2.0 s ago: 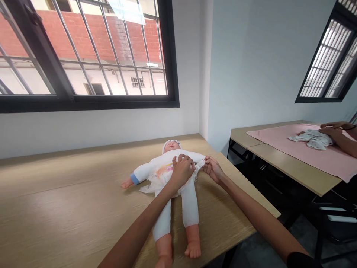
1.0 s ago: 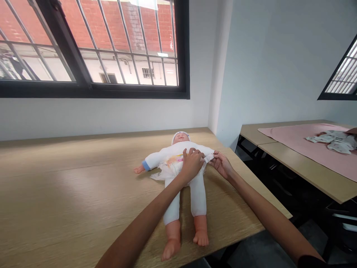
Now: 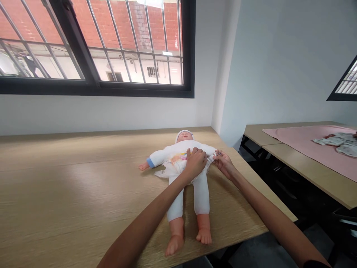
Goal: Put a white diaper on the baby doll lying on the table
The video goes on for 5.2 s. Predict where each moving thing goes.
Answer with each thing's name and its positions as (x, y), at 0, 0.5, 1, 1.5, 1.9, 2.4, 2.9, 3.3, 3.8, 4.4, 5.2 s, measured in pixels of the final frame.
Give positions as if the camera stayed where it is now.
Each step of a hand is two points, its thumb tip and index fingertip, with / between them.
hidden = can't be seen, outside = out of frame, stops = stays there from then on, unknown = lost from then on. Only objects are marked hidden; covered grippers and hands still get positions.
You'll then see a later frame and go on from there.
left hand: (204, 159)/(206, 160) (204, 160)/(206, 161) (204, 160)/(206, 161) (204, 160)/(206, 162) (205, 160)/(206, 162) (204, 160)/(207, 163) (205, 158)/(209, 158) (211, 157)/(210, 158) (209, 157)/(210, 159) (210, 158)/(209, 159) (202, 155)/(203, 160)
right hand: (214, 157)/(217, 152) (212, 159)/(215, 152) (212, 158)/(210, 152) (212, 157)/(213, 154) (212, 157)/(213, 154) (212, 156)/(212, 155) (212, 156)/(213, 154) (212, 155)/(210, 151) (212, 156)/(210, 152) (211, 157)/(210, 152) (216, 166)/(218, 160)

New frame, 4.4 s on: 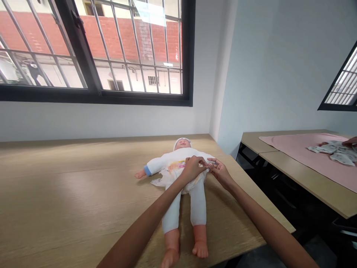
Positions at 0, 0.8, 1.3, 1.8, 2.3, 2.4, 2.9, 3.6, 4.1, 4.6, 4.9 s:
left hand: (208, 166)/(207, 166) (200, 162)/(201, 167) (201, 164)/(201, 168) (198, 162)/(201, 165) (203, 164)/(203, 165) (208, 167)/(203, 168) (211, 172)/(204, 166) (207, 176)/(207, 171) (211, 173)/(205, 169) (212, 174)/(203, 164) (208, 175)/(199, 163)
right hand: (209, 164)/(208, 159) (213, 174)/(214, 168) (174, 213)/(170, 216) (206, 159)/(208, 152) (208, 160)/(212, 166) (211, 159)/(213, 164) (212, 154)/(213, 158) (192, 162)/(200, 168) (203, 152)/(199, 156) (210, 160)/(207, 164) (209, 162)/(206, 165)

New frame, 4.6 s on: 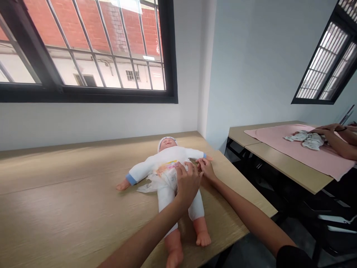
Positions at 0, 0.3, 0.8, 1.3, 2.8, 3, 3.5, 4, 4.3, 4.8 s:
left hand: (201, 172)/(191, 163) (198, 173)/(187, 163) (159, 162)/(162, 161) (156, 181)/(153, 186) (144, 174)/(141, 169) (160, 168)/(154, 162) (167, 169)/(164, 165) (170, 167)/(171, 169) (166, 170)/(167, 166) (169, 167)/(166, 167)
right hand: (199, 158)/(196, 162) (198, 160)/(195, 164) (197, 161)/(195, 165) (197, 161)/(195, 165) (163, 179)/(159, 162) (161, 183)/(158, 166) (161, 183)/(160, 161) (184, 172)/(183, 158) stops

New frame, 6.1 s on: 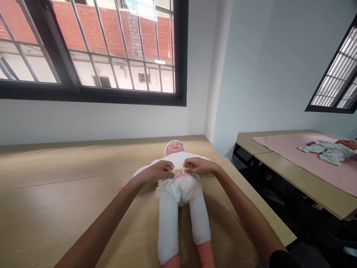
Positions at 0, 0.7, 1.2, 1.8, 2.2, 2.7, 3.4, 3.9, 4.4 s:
white printed diaper: (180, 186) (179, 190) (180, 189) (178, 190) (181, 191) (183, 190) (183, 192) (181, 192) (181, 193)
left hand: (175, 178)/(169, 174) (177, 179)/(179, 172) (180, 176)/(181, 172) (165, 174)/(164, 173) (163, 188)/(160, 186) (165, 187)/(165, 182) (174, 187)/(170, 179) (169, 187)/(162, 180) (169, 188)/(167, 182)
right hand: (184, 172)/(184, 171) (185, 175)/(185, 178) (191, 175)/(193, 176) (192, 167)/(191, 166) (199, 175)/(197, 178) stops

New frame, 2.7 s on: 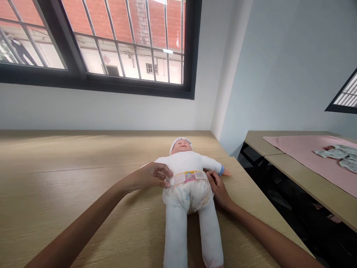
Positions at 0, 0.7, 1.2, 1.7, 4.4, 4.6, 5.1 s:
left hand: (170, 186)/(170, 180) (180, 188)/(175, 178) (174, 187)/(167, 178) (174, 188)/(172, 180) (198, 200)/(200, 201) (213, 174)/(218, 167) (216, 173)/(218, 167)
right hand: (208, 175)/(205, 179) (207, 176)/(204, 179) (206, 176)/(203, 179) (206, 176)/(203, 179) (218, 171)/(221, 164) (216, 172)/(219, 162) (225, 177)/(223, 169)

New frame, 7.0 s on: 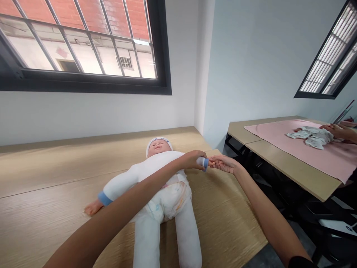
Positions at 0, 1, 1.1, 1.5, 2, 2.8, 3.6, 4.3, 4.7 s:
left hand: (203, 170)/(206, 161) (205, 165)/(205, 158) (205, 166)/(205, 159) (206, 167)/(205, 158) (209, 159)/(202, 158) (208, 158)/(203, 158) (208, 160)/(204, 158) stops
right hand: (209, 158)/(209, 160) (209, 150)/(207, 163) (209, 151)/(207, 162) (210, 152)/(208, 162) stops

